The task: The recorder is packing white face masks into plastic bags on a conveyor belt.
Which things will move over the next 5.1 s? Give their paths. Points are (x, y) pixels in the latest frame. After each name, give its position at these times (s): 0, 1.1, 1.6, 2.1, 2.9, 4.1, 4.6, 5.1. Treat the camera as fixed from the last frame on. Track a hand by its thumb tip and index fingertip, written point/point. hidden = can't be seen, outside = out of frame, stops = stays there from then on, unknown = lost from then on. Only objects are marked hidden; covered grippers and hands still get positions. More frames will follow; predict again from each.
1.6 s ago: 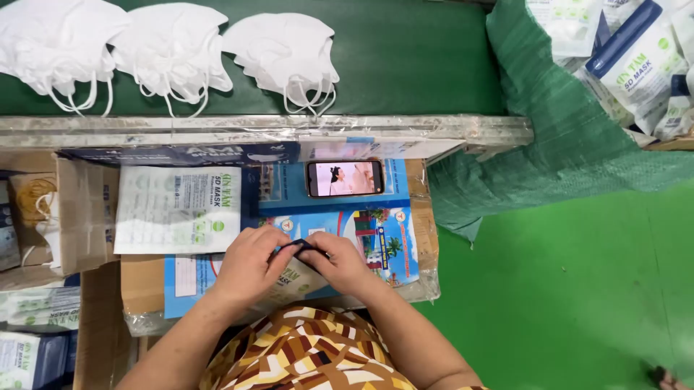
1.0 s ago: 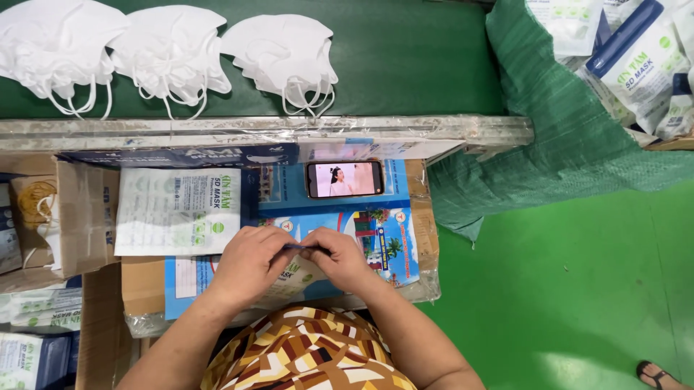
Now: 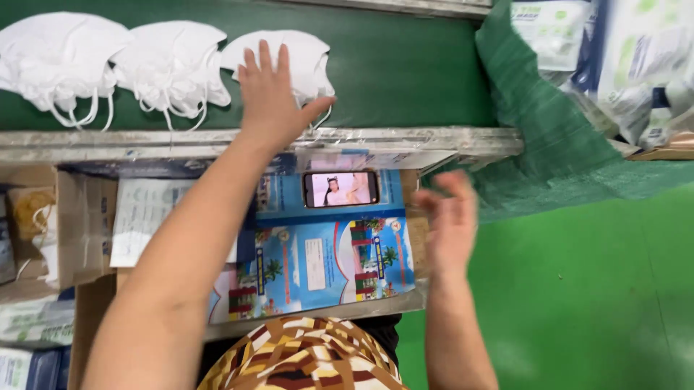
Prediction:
stack of white face masks: (284, 67) (273, 248) (281, 238) (284, 239) (302, 262) (299, 245) (282, 249) hidden
white and navy mask bag: (163, 221) (163, 221) (163, 221) (163, 221) (163, 221) (233, 234) (253, 278) (253, 276)
left hand: (325, 96)/(286, 43) (269, 270)/(264, 219) (258, 254)/(272, 227) (277, 257)/(272, 213) (246, 243)/(248, 209) (270, 265)/(261, 264) (253, 239)/(249, 237) (265, 256)/(261, 248)
right hand: (445, 198)/(452, 175) (280, 271)/(287, 230) (277, 267)/(313, 221) (295, 259)/(298, 224) (308, 272)/(304, 256) (294, 241)/(298, 233) (283, 272)/(278, 256) (282, 266)/(283, 255)

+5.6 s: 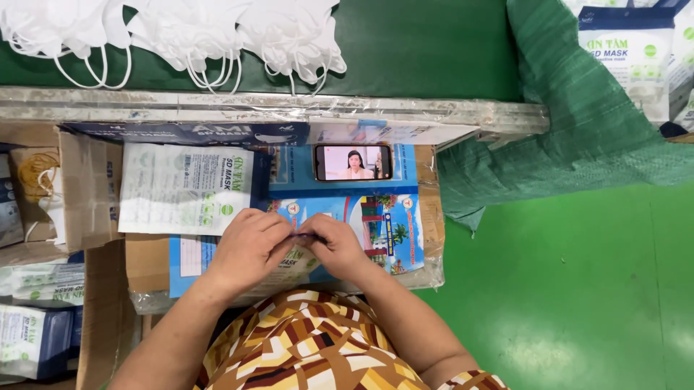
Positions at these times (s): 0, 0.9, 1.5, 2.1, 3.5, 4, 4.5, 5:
white and navy mask bag: (284, 263) outside hidden hidden hidden hidden hidden hidden
stack of white face masks: (291, 35) (295, 25) (305, 204) (312, 225) (343, 233) (308, 229) (290, 252) (309, 222)
white and navy mask bag: (191, 188) (191, 188) (191, 188) (191, 188) (188, 198) (212, 206) (199, 201) (234, 206)
left hand: (292, 243)/(288, 236) (321, 69)/(301, 18) (261, 232)/(221, 181) (287, 247)/(304, 202) (268, 223)/(265, 205) (274, 220)/(267, 207) (265, 200)/(256, 202) (291, 230)/(285, 229)
right hand: (309, 244)/(302, 235) (423, 191)/(417, 180) (316, 228)/(326, 200) (302, 246)/(338, 195) (363, 220)/(358, 222) (317, 259)/(309, 224) (307, 252)/(306, 228) (300, 243)/(297, 240)

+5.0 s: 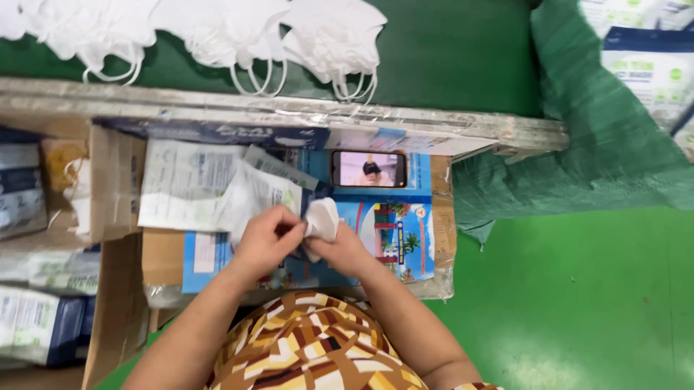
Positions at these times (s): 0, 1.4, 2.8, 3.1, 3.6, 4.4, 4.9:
white and navy mask bag: (264, 203) (308, 283) (168, 302) (160, 275) (273, 277) (636, 37) (636, 37)
stack of white face masks: (334, 38) (334, 38) (334, 38) (334, 38) (334, 38) (344, 36) (368, 179)
white and navy mask bag: hidden (391, 232) (192, 169) (204, 180) stops
left hand: (303, 229)/(297, 228) (280, 276)/(289, 262) (157, 323)/(162, 307) (161, 276)/(160, 265) (261, 270)/(266, 252) (382, 77)/(350, 16) (337, 187)/(353, 170)
right hand: (310, 243)/(306, 239) (367, 243)/(373, 226) (124, 213)/(150, 162) (166, 228)/(152, 216) (282, 268)/(268, 254) (493, 173)/(490, 153) (404, 207)/(416, 174)

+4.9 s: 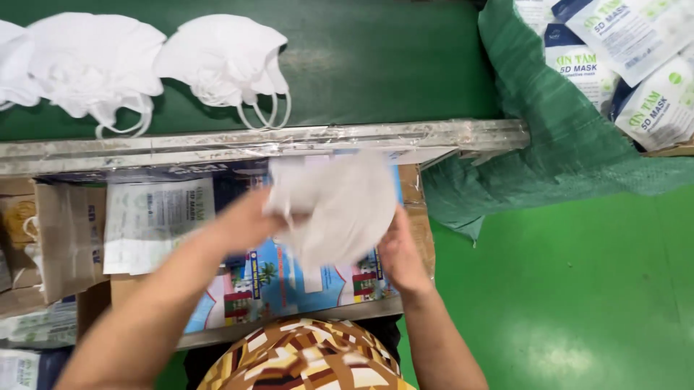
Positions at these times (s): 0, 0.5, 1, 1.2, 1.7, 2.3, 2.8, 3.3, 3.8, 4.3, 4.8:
stack of white face masks: (334, 208) (289, 267) (289, 277) (290, 274) (290, 269) (316, 244) (257, 263) (277, 261) hidden hidden hidden
white and navy mask bag: (165, 224) (165, 224) (165, 224) (165, 224) (165, 224) (166, 228) (215, 222) (238, 290) (252, 284) (261, 304) (261, 297)
left hand: (298, 224)/(314, 204) (255, 304)/(277, 242) (265, 288)/(280, 238) (266, 277)/(267, 226) (274, 273)/(281, 235) (226, 231)/(215, 211) (243, 265)/(234, 259) (247, 255)/(243, 237) (248, 253)/(246, 254) (265, 281)/(265, 271) (258, 269)/(257, 263)
right hand: (371, 236)/(380, 200) (292, 289)/(298, 239) (286, 284)/(293, 250) (288, 280)/(290, 252) (284, 280)/(282, 257) (318, 266)/(311, 242) (266, 272)/(268, 248) (272, 286)/(268, 277) (276, 294)/(264, 273) (281, 280)/(275, 267) (288, 276)/(292, 272)

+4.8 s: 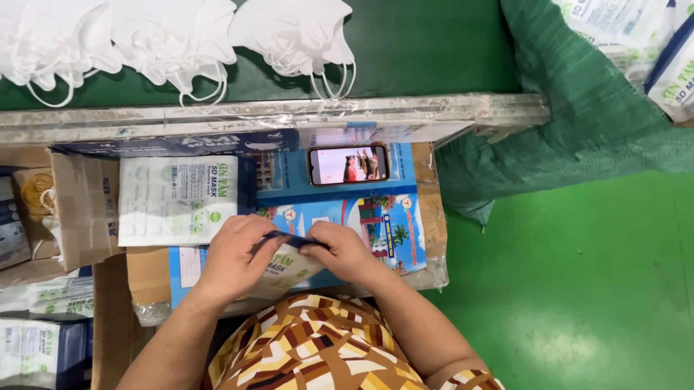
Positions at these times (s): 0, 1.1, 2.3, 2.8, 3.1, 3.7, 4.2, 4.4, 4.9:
stack of white face masks: (293, 35) (310, 207) (301, 232) (299, 241) (304, 241) (307, 233) stops
white and navy mask bag: (184, 200) (184, 200) (184, 200) (184, 200) (184, 200) (174, 205) (176, 202) (172, 202) (169, 201)
left hand: (278, 239)/(277, 233) (279, 232)/(289, 212) (287, 248)/(293, 202) (290, 242)/(293, 206) (262, 236)/(265, 203) (256, 214)/(250, 203) (253, 212)/(245, 194) (241, 212)/(237, 190) (241, 206)/(233, 187)
right hand: (305, 248)/(310, 244) (342, 226)/(341, 194) (301, 248)/(326, 197) (298, 249)/(306, 231) (322, 253)/(315, 238) (319, 255)/(310, 226) (320, 255)/(303, 237) (321, 253)/(301, 235) (318, 252)/(300, 232)

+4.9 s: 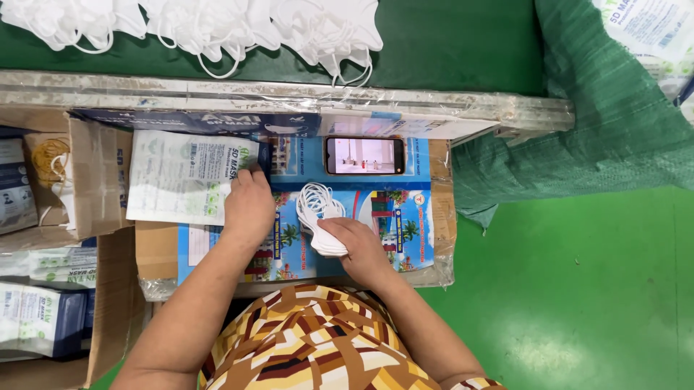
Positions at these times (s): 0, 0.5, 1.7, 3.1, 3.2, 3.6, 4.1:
stack of white face masks: (323, 224) (299, 220) hidden hidden hidden hidden hidden
white and navy mask bag: (198, 179) (267, 180) (295, 249) outside outside hidden hidden
stack of white face masks: (327, 29) (327, 29) (327, 29) (468, 6) (494, 50) (360, 195) (338, 216)
left hand: (261, 190)/(254, 170) (280, 211)/(278, 208) (298, 214)/(294, 208) (437, 39)/(446, 13) (432, 77)/(439, 61) (282, 178)/(246, 121) (317, 238)/(333, 182)
right hand: (337, 243)/(321, 221) (305, 229)/(308, 215) (315, 239)/(318, 226) (424, 212)/(418, 199) (451, 196)/(453, 177) (363, 214)/(368, 195) (318, 241)/(332, 194)

